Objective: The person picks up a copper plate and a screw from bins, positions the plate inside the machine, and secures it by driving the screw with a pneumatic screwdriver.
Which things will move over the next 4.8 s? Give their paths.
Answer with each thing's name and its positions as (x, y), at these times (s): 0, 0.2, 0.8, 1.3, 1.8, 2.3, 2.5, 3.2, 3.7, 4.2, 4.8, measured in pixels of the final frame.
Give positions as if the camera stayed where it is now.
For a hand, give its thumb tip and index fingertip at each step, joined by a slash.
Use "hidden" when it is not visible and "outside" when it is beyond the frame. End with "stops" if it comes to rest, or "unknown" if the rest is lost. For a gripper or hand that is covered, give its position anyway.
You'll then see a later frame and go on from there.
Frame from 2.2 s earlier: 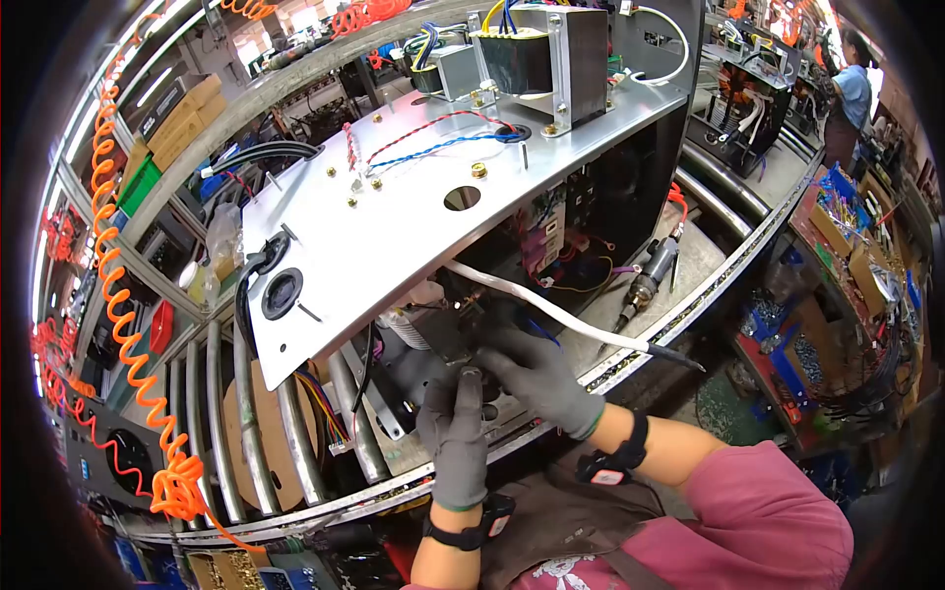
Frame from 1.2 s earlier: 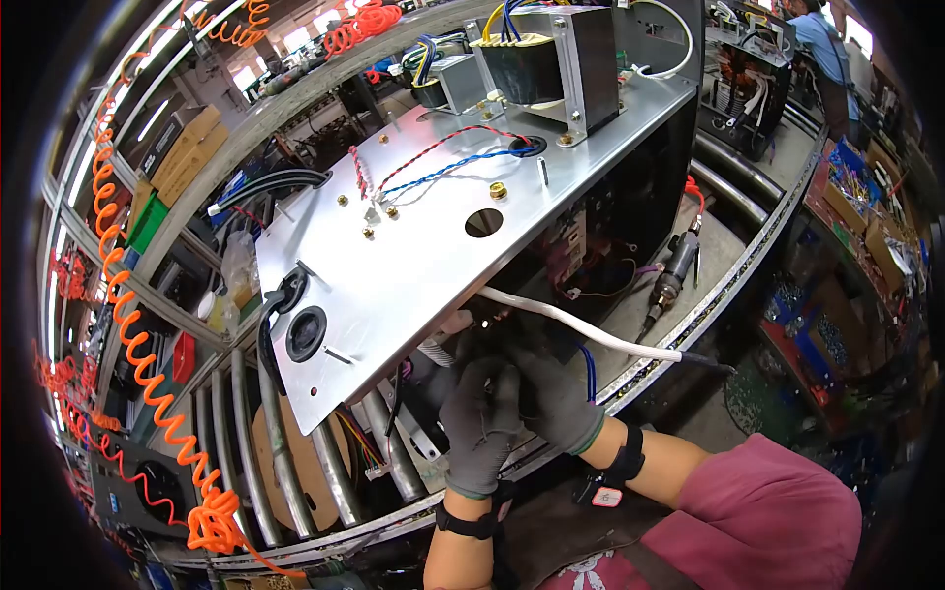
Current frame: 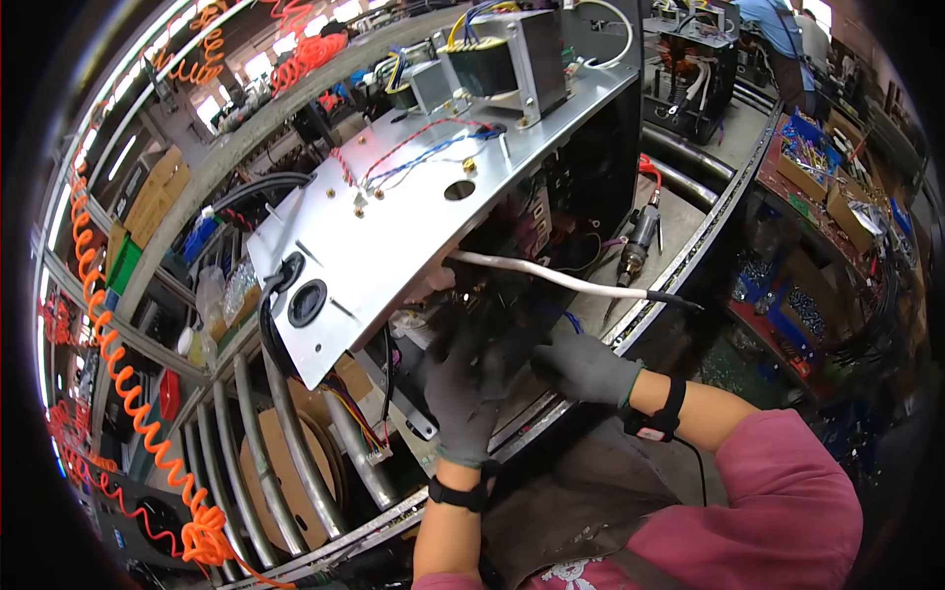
left hand: (494, 350)/(478, 322) (496, 362)/(487, 344) (405, 343)/(400, 324) (410, 324)/(404, 311) (417, 327)/(411, 311) (412, 345)/(382, 326) (420, 362)/(385, 341) (415, 332)/(394, 309) (413, 329)/(393, 320) (432, 334)/(421, 320) (443, 340)/(430, 313)
right hand: (553, 371)/(544, 362) (530, 363)/(525, 348) (475, 352)/(466, 327) (445, 366)/(436, 335) (448, 371)/(433, 332) (452, 378)/(440, 360) (449, 375)/(433, 352) (452, 380)/(431, 344) (455, 376)/(432, 336) (450, 380)/(429, 331) (457, 382)/(434, 342)

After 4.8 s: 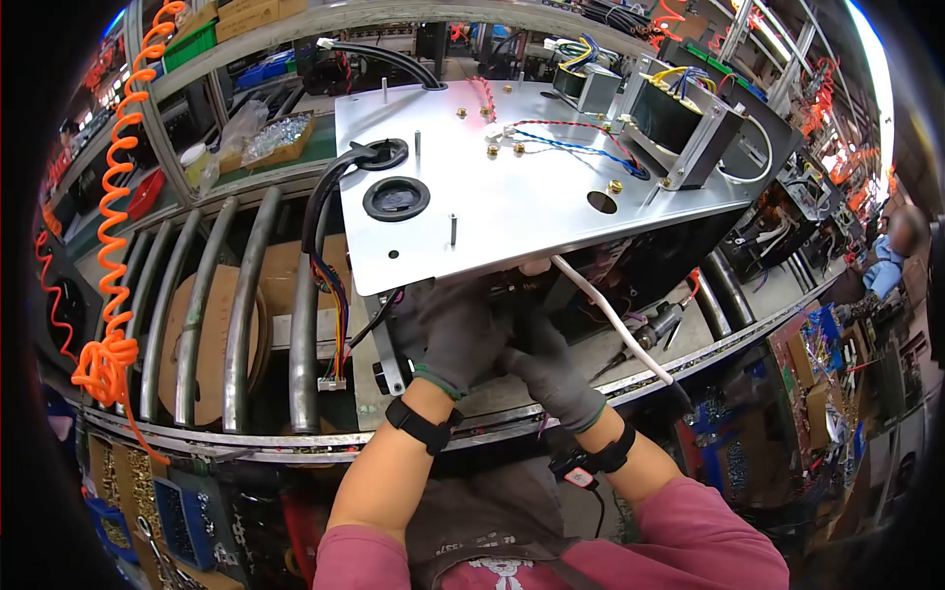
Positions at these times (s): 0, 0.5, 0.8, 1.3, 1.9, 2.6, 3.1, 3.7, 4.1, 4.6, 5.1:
pneumatic screwdriver: (656, 327) (656, 327) (656, 327) (656, 327) (656, 327) (656, 327) (656, 327) (656, 327) (656, 327) (653, 332) (659, 357)
left hand: (503, 313)/(505, 282) (487, 335)/(482, 301) (484, 365)/(480, 336) (470, 333)/(462, 297) (482, 289)/(472, 280) (493, 298)/(469, 269) (520, 302)/(497, 265) (534, 315)/(523, 278) (556, 293)/(539, 267) (509, 296)/(494, 258) (456, 297)/(448, 267)
right hand: (500, 358)/(495, 310) (503, 358)/(505, 317) (504, 349)/(500, 322) (507, 353)/(509, 320) (507, 344)/(521, 297) (515, 349)/(518, 289) (540, 346)/(533, 285) (547, 342)/(541, 270) (572, 345)/(563, 302) (659, 342)/(648, 315) (658, 373)/(663, 350)

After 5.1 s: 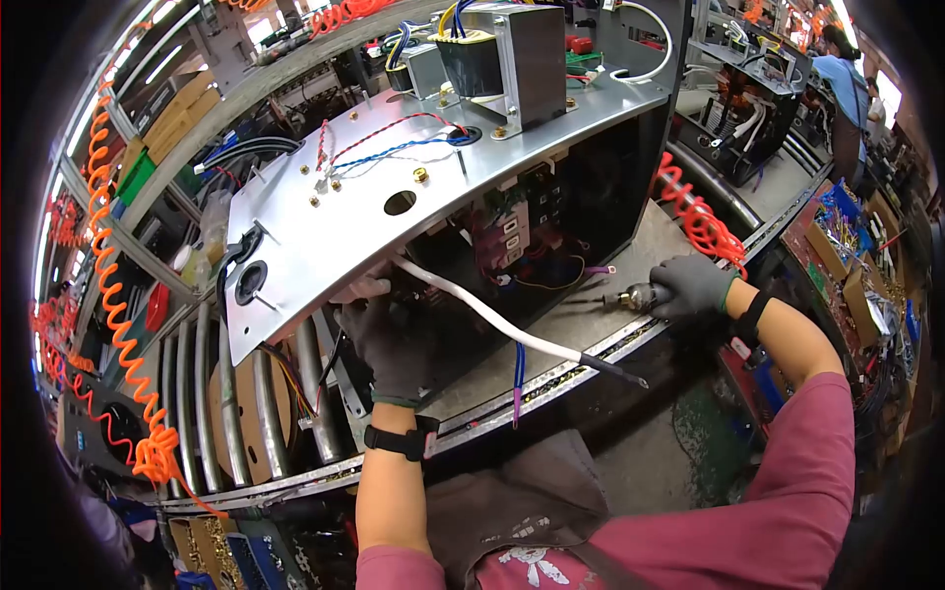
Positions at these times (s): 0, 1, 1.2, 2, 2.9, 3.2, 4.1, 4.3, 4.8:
pneumatic screwdriver: (657, 295) (509, 401) (515, 396) (487, 427) (505, 423) (506, 421) stops
left hand: (411, 306)/(393, 283) (398, 310)/(372, 283) (399, 315)/(371, 278) (402, 315)/(381, 295) (413, 303)/(399, 278) (413, 303)/(397, 277) (417, 299)/(396, 275) (430, 291)/(400, 266) (412, 322)/(393, 289)
right hand: (660, 313)/(660, 287) (490, 425)/(510, 403) (490, 419)/(503, 394) (461, 437)/(475, 450) (486, 433)/(492, 446) (485, 430)/(491, 443) (495, 423)/(488, 421) (492, 423)/(497, 434) (495, 417)/(503, 436)

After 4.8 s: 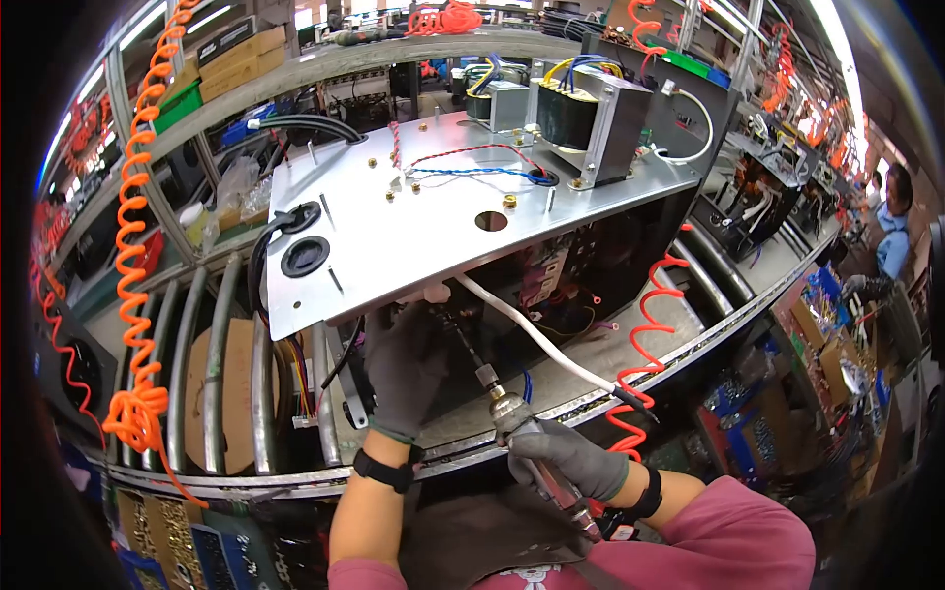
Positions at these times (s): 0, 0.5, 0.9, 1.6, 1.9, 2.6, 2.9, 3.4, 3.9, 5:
left hand: (439, 338)/(428, 303) (430, 331)/(422, 319) (452, 333)/(420, 305) (413, 318)/(409, 289) (439, 327)/(428, 295) (449, 330)/(433, 295) (458, 324)/(423, 292) (455, 322)/(421, 287) (444, 324)/(430, 296) (445, 322)/(436, 298)
right hand: (513, 437)/(513, 457) (517, 442)/(511, 457) (517, 442)/(511, 455) (521, 415)/(519, 457) (514, 416)/(516, 445) (522, 413)/(515, 448) (515, 418)/(504, 451) (512, 439)/(504, 451) (505, 442)/(503, 456) (503, 438)/(507, 460)

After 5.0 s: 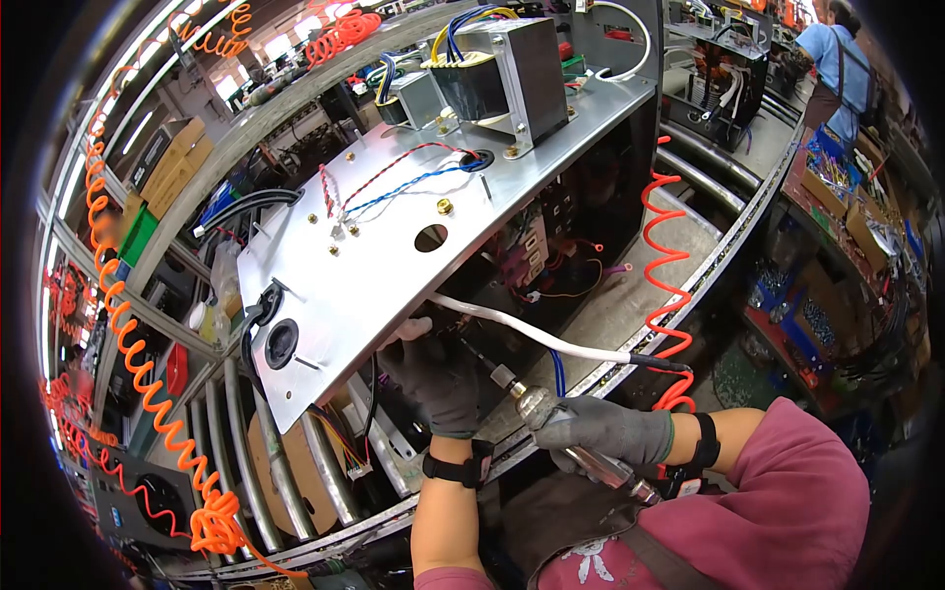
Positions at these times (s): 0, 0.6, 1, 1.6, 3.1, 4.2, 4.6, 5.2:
left hand: (446, 335)/(427, 318) (453, 333)/(421, 310) (450, 336)/(413, 311) (451, 339)/(418, 312) (457, 354)/(422, 328) (430, 374)/(398, 348) (456, 354)/(437, 330) (459, 348)/(423, 311)
right hand: (535, 434)/(551, 451) (539, 434)/(554, 451) (538, 438)/(548, 448) (532, 439)/(546, 452) (538, 404)/(537, 435) (538, 447)/(533, 436) (536, 444)/(541, 446) (540, 445)/(534, 442)

